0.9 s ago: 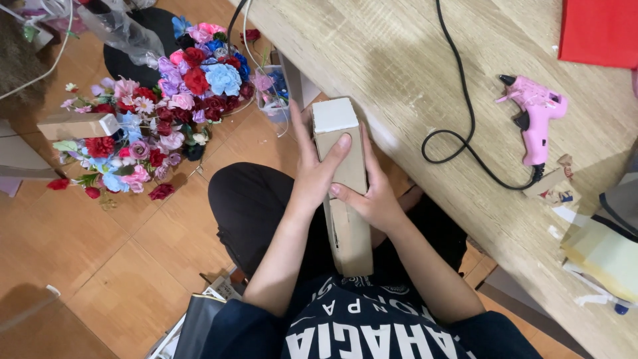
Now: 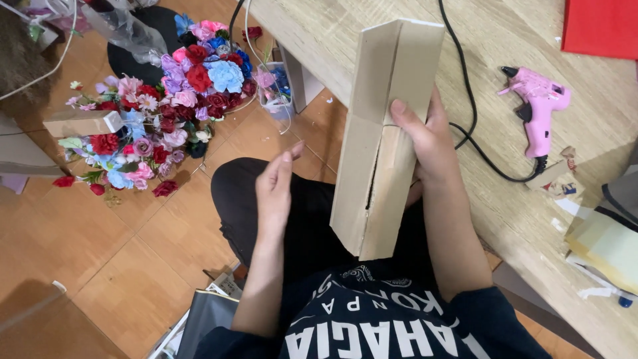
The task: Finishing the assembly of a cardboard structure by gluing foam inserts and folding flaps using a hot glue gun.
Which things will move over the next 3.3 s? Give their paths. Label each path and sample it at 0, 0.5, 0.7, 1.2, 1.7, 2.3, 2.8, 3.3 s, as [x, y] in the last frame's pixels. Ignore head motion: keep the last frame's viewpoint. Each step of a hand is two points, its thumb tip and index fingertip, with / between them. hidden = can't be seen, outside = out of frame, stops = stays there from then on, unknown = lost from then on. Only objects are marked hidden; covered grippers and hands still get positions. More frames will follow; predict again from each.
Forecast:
long brown cardboard structure: [387, 135] [399, 117] [407, 105] [425, 118] [432, 122] [439, 134] stops
left hand: [287, 156]/[299, 145] [287, 162]/[298, 164] [358, 234]/[312, 171] [352, 199]/[320, 186] [352, 195]/[333, 187] [304, 191]/[328, 171] [322, 187]/[330, 186] [343, 202]/[334, 173]
right hand: [396, 104]/[416, 73] [418, 81]/[436, 59] [433, 71]/[438, 51] [475, 98]/[475, 94] [481, 109]/[482, 106] [379, 194]/[390, 151] [383, 184]/[372, 175] [388, 180]/[369, 173]

